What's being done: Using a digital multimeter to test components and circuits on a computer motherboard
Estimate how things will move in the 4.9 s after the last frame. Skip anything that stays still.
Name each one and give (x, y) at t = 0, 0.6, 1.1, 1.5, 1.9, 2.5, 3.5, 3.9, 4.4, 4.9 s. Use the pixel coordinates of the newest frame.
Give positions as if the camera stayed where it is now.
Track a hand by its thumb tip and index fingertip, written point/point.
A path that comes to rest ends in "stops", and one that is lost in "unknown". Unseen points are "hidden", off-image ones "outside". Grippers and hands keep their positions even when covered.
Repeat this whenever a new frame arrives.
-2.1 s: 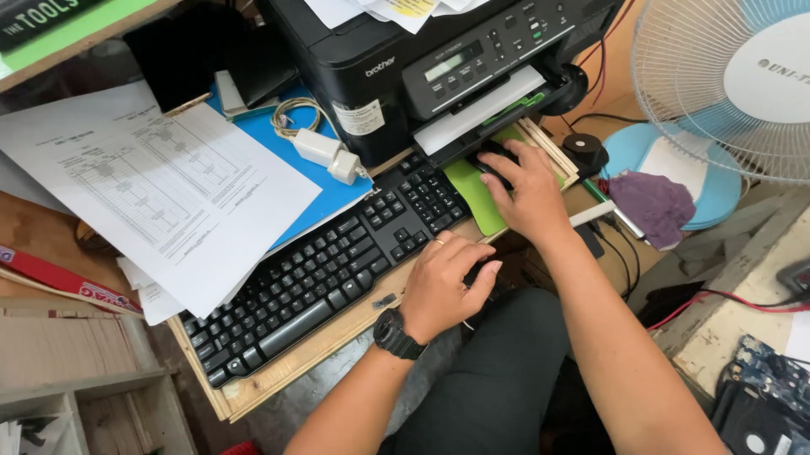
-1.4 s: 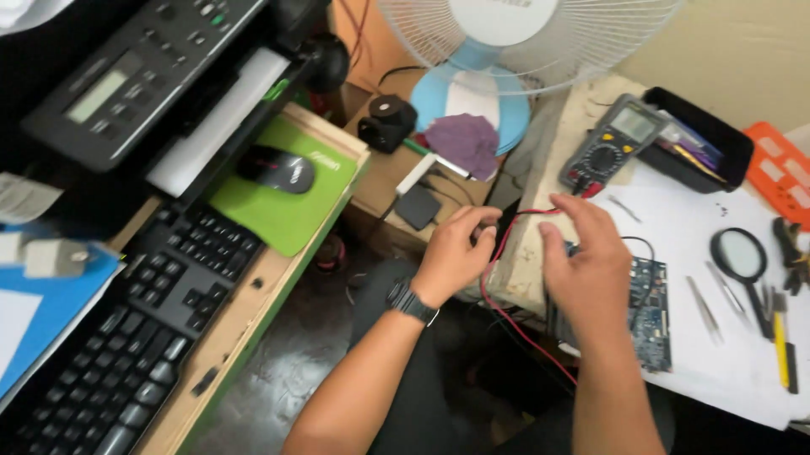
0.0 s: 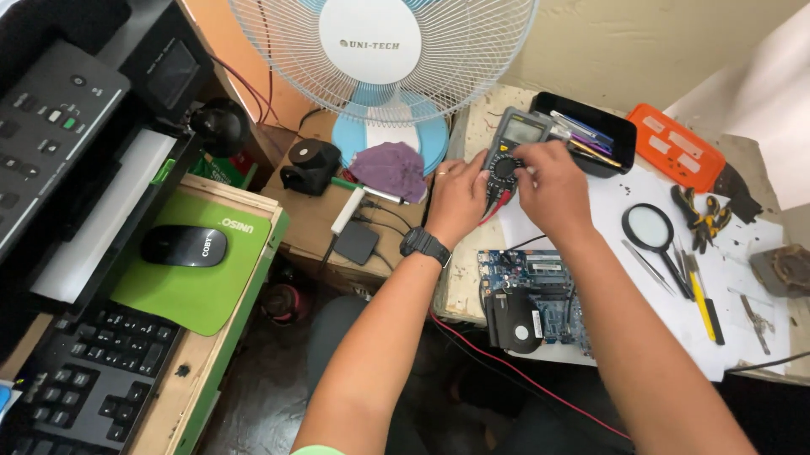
red multimeter probe with lead: hidden hidden hidden hidden hidden hidden outside (569, 442) outside outside
left hand: (485, 173)/(486, 152) (484, 175)/(485, 152) (483, 174)/(484, 151) (482, 175)/(483, 152) (465, 174)/(458, 151) (424, 334)/(422, 325) (407, 364)/(419, 367) (449, 407)/(458, 388) outside outside
right hand: (521, 171)/(518, 159) (505, 167)/(513, 164) (533, 160)/(526, 148) (513, 169)/(507, 174) (508, 187)/(505, 177) (517, 406)/(527, 368) outside outside/(578, 443) (544, 454)/(537, 426) outside/(559, 417)

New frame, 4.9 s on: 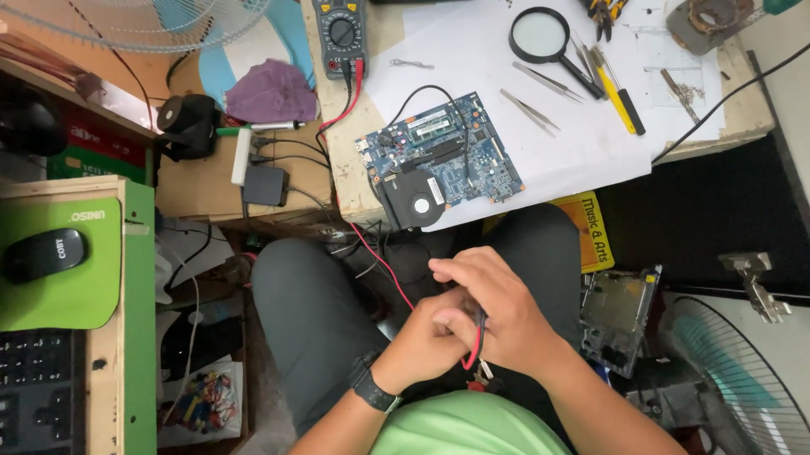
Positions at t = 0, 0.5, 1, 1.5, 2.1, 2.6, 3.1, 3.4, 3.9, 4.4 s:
red multimeter probe with lead: (478, 322) (427, 309) (384, 277) (400, 294) (292, 306) (399, 324) (413, 269) (411, 273) (446, 282) (543, 253)
black multimeter probe with lead: (476, 307) (481, 278) (561, 251) (504, 291) (492, 281) (412, 349) (399, 316) (395, 333) (380, 341) (308, 248)
left hand: (463, 327)/(475, 324) (458, 297)/(473, 273) (402, 271)/(413, 235) (429, 292)/(425, 263) (304, 286)/(314, 261) (392, 331)/(420, 298) (389, 290)/(424, 268) (382, 291)/(425, 277) (383, 310)/(415, 274) (302, 249)/(310, 203)
right hand: (440, 306)/(435, 267) (498, 315)/(477, 297) (568, 254)/(547, 236) (476, 298)/(474, 270) (493, 266)/(486, 262) (406, 354)/(396, 347) (404, 333)/(383, 324) (418, 339)/(396, 317) (458, 297)/(433, 289) (523, 277)/(539, 231)

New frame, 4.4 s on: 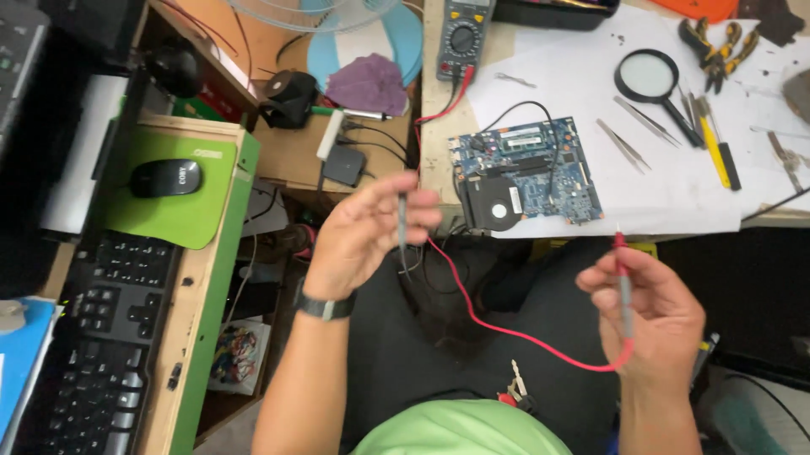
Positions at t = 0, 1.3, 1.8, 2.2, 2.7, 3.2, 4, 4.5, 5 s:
red multimeter probe with lead: (623, 278) (643, 204) (646, 209) (641, 207) (640, 204) (618, 208) (611, 212) (603, 212) (603, 214)
black multimeter probe with lead: (402, 221) (424, 175) (427, 177) stops
left hand: (397, 222)/(414, 182) (441, 175)/(446, 168) (442, 178)/(445, 167) (441, 179)/(446, 170) (444, 179)/(448, 169) stops
right hand: (597, 297)/(623, 256) (635, 202)/(632, 194) (634, 205)/(632, 197) (631, 206)/(630, 195) (631, 201)/(630, 194) (604, 204)/(609, 204) (592, 208)/(597, 207) (587, 209)/(592, 208) (586, 210)/(592, 208)

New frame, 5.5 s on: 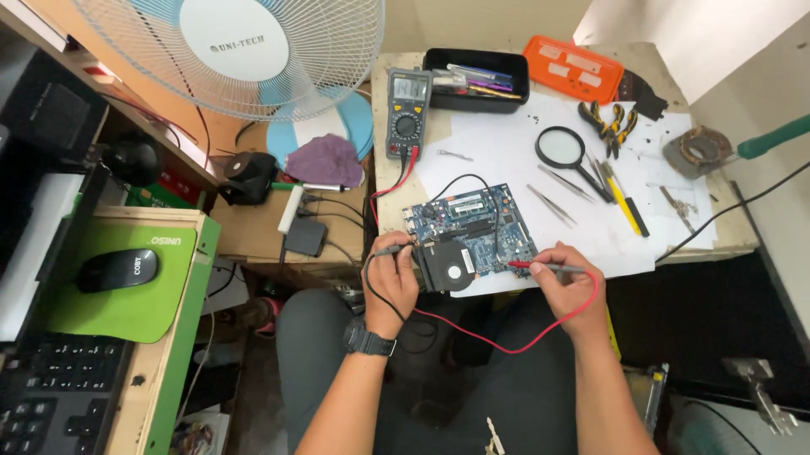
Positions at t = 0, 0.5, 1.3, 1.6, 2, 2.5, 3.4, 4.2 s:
red multimeter probe with lead: (548, 267) (554, 266) (564, 265) (565, 256) stops
right hand: (532, 265)/(536, 263) (542, 263)/(544, 262) (551, 255)/(556, 263) (552, 250)/(556, 253) (545, 248)/(551, 253) (544, 248)/(550, 252) (543, 251)/(550, 253) (544, 257)/(551, 259)

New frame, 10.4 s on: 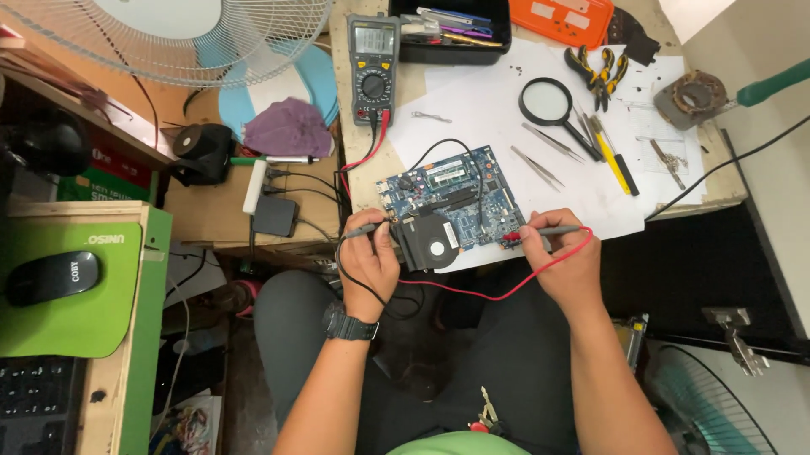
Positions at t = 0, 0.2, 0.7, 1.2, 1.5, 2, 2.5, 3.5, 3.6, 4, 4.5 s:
red multimeter probe with lead: (540, 233) (542, 231) (540, 229) (539, 226) (539, 226) (540, 226) (539, 227) (541, 225) (543, 225) (545, 225) (549, 189)
right hand: (523, 229)/(533, 231) (527, 225)/(536, 227) (524, 225)/(532, 228) (524, 225)/(532, 226) (524, 225)/(532, 225) (524, 224)/(532, 226) (524, 225)/(534, 226) (527, 224)/(534, 226) (530, 222)/(537, 224) (531, 219)/(538, 222) (537, 185)/(541, 186)

